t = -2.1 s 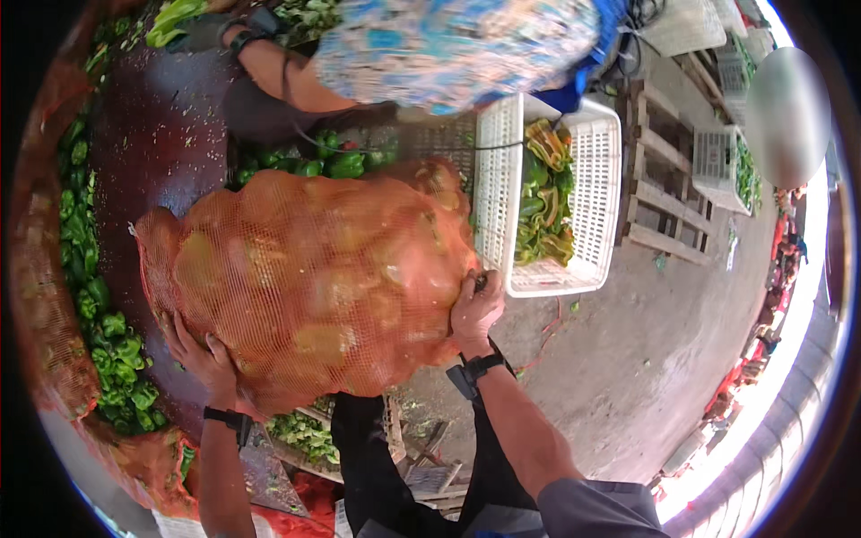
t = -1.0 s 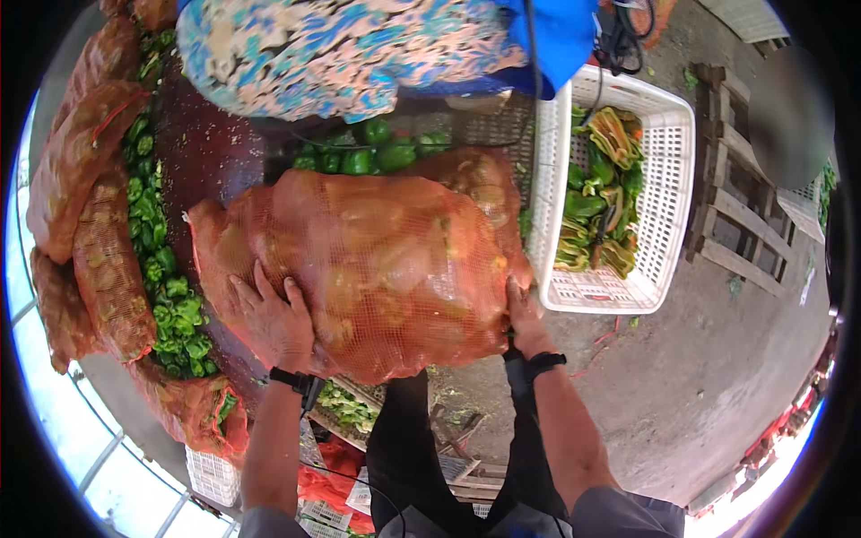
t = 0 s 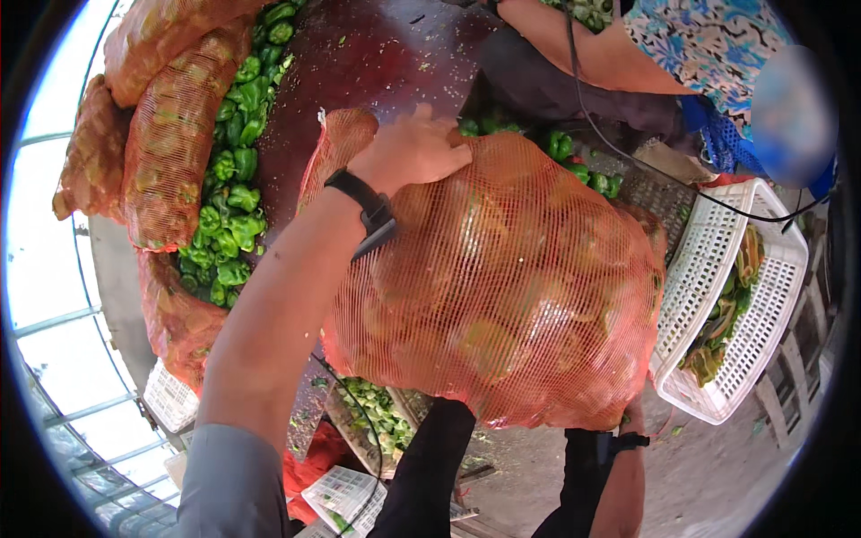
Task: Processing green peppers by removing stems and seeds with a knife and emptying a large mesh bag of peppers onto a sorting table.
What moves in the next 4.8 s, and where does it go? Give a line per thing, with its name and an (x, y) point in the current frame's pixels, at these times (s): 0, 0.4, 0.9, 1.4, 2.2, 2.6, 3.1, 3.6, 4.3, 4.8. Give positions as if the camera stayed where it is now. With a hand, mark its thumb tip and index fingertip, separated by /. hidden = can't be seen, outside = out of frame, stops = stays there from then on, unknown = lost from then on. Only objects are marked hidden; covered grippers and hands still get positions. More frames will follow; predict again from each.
orange mesh bag of green peppers: (491, 276) (485, 284) (466, 330) (453, 344) (347, 350) (245, 347) (263, 339) (223, 326) (145, 346) (146, 336)
left hand: (460, 156)/(452, 128) (413, 172)/(398, 166) (335, 297)/(332, 293) (317, 320)/(317, 314) (292, 280)/(294, 279) (227, 411)/(234, 396) (265, 463)/(279, 448) (210, 414)/(217, 397) (182, 385)/(199, 369) (174, 366)/(197, 354)
right hand: (634, 383)/(621, 373) (649, 374)/(640, 362) (627, 421)/(624, 418) (646, 456)/(639, 472) (171, 455)/(174, 463) (138, 379)/(143, 380) (164, 362)/(178, 357) (131, 380)/(132, 363) (62, 314)/(69, 349) (78, 243)/(81, 234)

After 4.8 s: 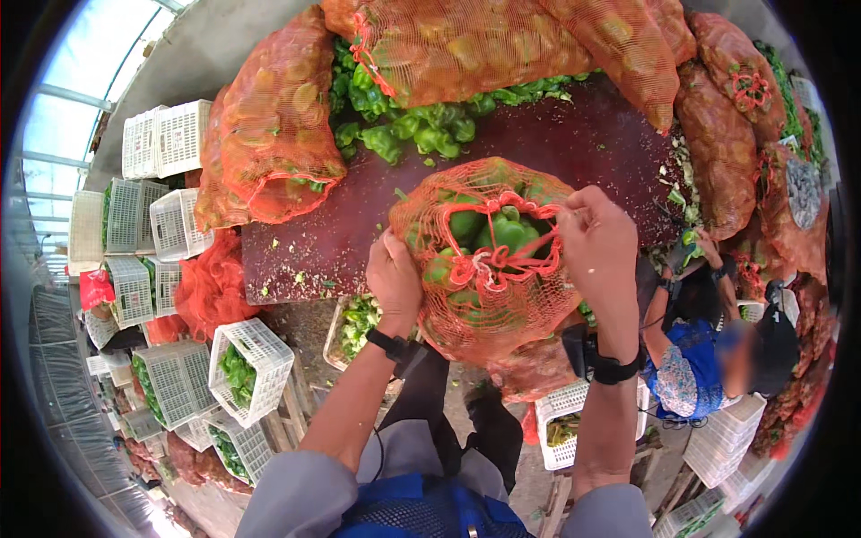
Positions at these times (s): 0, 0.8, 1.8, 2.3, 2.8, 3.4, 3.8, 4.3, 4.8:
orange mesh bag of green peppers: (487, 258) (492, 249) (494, 250) (487, 246) (503, 237) (505, 232) (496, 239) (500, 244) (495, 249)
left hand: (390, 238)/(394, 231) (395, 224)/(398, 220) (400, 225)/(404, 221) (402, 229)/(405, 224) (405, 189)/(412, 207) (388, 192)/(401, 212) (386, 190)/(401, 208) (382, 199)/(402, 217) (386, 211)/(408, 226)
right hand: (572, 211)/(574, 205) (534, 240)/(527, 238) (530, 251)/(526, 253) (549, 226)/(544, 258) (629, 218)/(630, 217) (687, 240)/(677, 241) (570, 267)/(589, 233) (467, 376)/(487, 361) (584, 216)/(592, 200)

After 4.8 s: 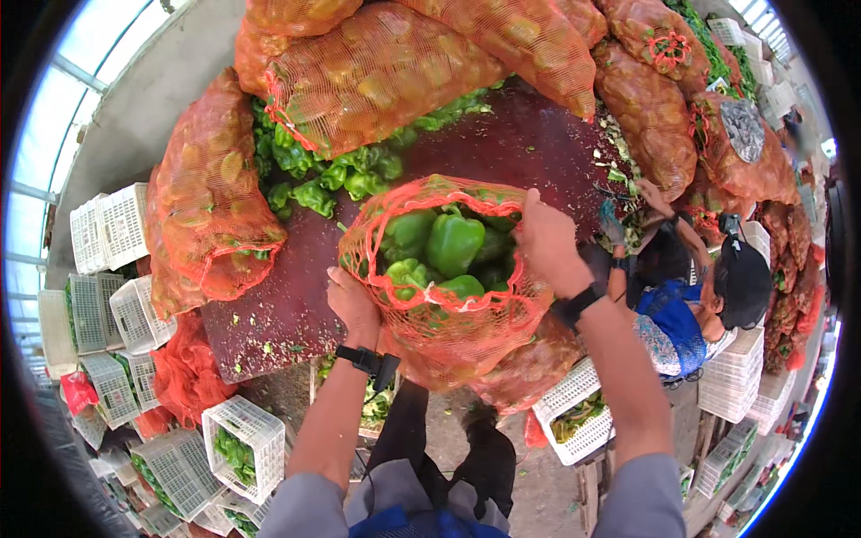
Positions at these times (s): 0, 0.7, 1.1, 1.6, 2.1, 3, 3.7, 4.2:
orange mesh bag of green peppers: (444, 280) (450, 276) (452, 267) (481, 248) (492, 239) (477, 237) (483, 248) (468, 254)
left hand: (329, 267)/(354, 277) (332, 275)/(357, 278) (333, 270)/(360, 268) (386, 218)/(395, 226) (397, 269)/(379, 239) (370, 249)/(358, 240) (391, 240)/(389, 225) (386, 213)/(400, 225)
right hand: (524, 224)/(529, 207) (358, 281)/(384, 282) (414, 335)/(447, 294) (460, 319)/(518, 296) (534, 248)/(572, 248) (521, 207)/(562, 213) (538, 200)/(561, 210) (525, 341)/(519, 338)

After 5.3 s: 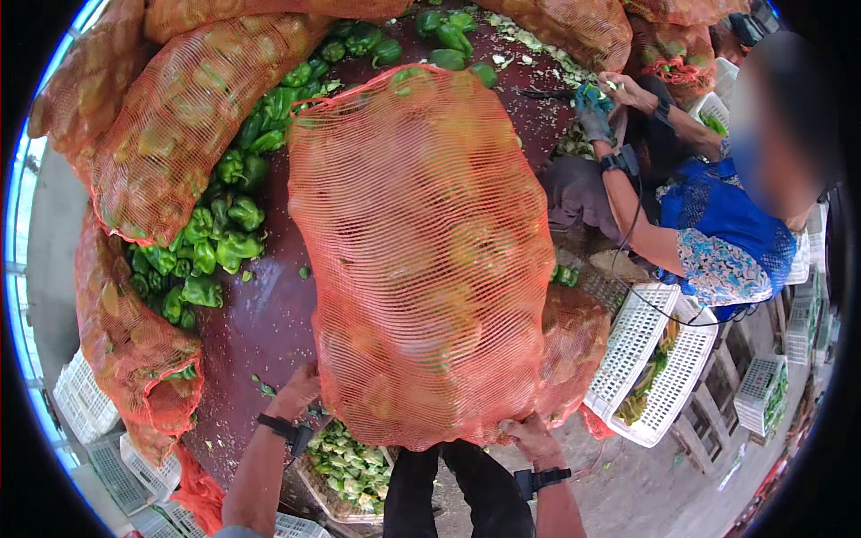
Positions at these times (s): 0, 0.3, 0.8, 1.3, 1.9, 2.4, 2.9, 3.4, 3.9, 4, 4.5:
orange mesh bag of green peppers: (420, 258) (423, 256) (420, 258) (434, 308) (440, 321) (424, 386) (439, 356) (462, 353) (467, 356) (463, 358) (459, 352)
left hand: (336, 373)/(334, 362) (329, 365)/(330, 359) (331, 385)/(336, 381) (342, 450)/(346, 446) (354, 444)/(358, 435) outside/(285, 515) (401, 526)/(408, 530) (409, 517)/(415, 522) (406, 505)/(415, 511) stops
right hand: (501, 425)/(504, 401) (500, 418)/(502, 402) (503, 421)/(507, 395) (508, 479)/(504, 458) (545, 471)/(537, 458) outside/(571, 535) outside/(490, 523) (518, 511)/(512, 496) (503, 514)/(501, 496) stops

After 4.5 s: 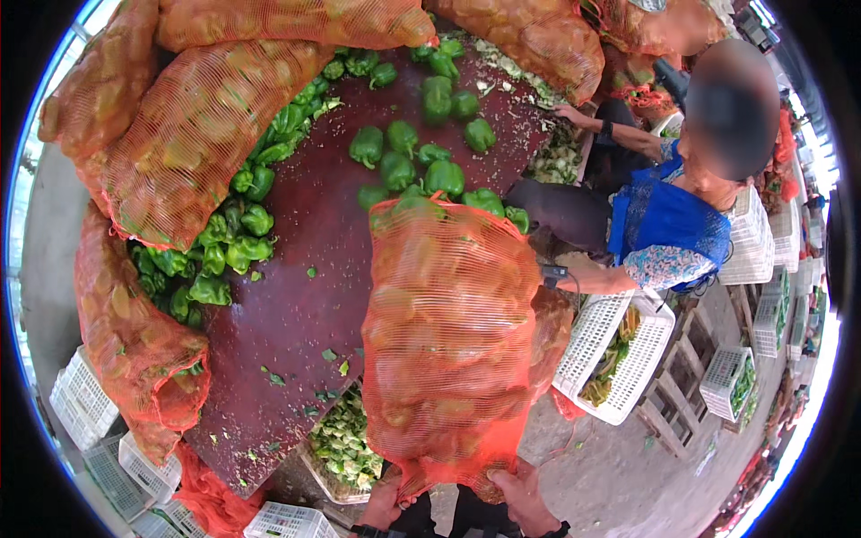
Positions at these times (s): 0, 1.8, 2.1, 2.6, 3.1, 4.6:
orange mesh bag of green peppers: (448, 339) (291, 353) (216, 302) (304, 280) (329, 320) (412, 340)
left hand: (402, 477)/(413, 479) (291, 446)/(296, 431) (188, 464)/(184, 434) (218, 403)/(252, 409) (244, 390)/(244, 371) (482, 506)/(470, 475)
right hand: (494, 473)/(489, 458) (337, 475)/(311, 403) (334, 357)/(315, 327) (376, 250)/(353, 256) (413, 248)/(400, 264) (461, 451)/(450, 453)

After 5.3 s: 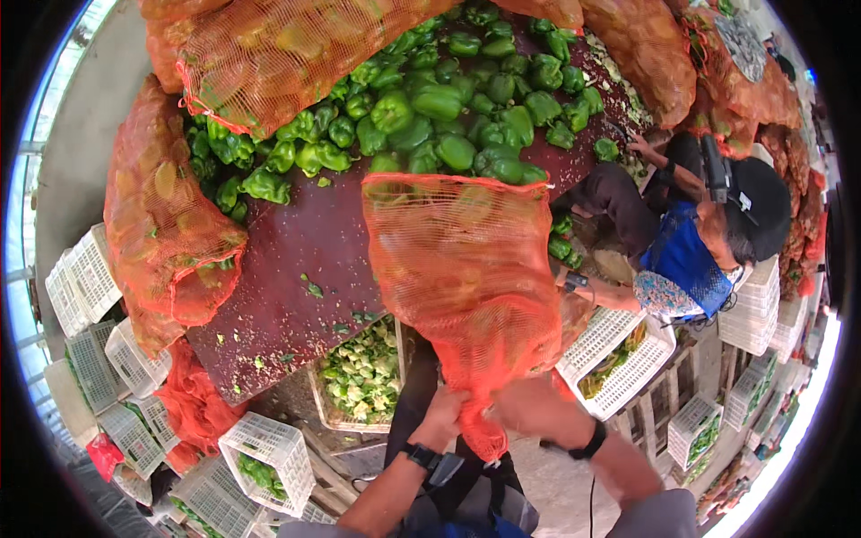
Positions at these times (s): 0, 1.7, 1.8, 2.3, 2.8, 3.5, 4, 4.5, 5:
orange mesh bag of green peppers: (468, 282) (330, 434) (350, 447) (510, 227) (481, 259) (403, 162) (398, 241) (284, 264) (226, 275)
left hand: (479, 396)/(486, 385) (340, 488)/(341, 466) (317, 490)/(315, 464) (381, 433)/(399, 386) (400, 452)/(412, 433) (350, 419)/(357, 401) (346, 368)/(373, 358) (197, 252)/(216, 207) (126, 362)/(128, 321)
right hand: (498, 397)/(504, 388) (298, 389)/(322, 413) (263, 299)/(317, 338) (539, 313)/(525, 307) (510, 294)/(469, 283) (350, 214)/(339, 194) (383, 366)/(385, 360) (441, 343)/(449, 324) (398, 308)/(375, 323)

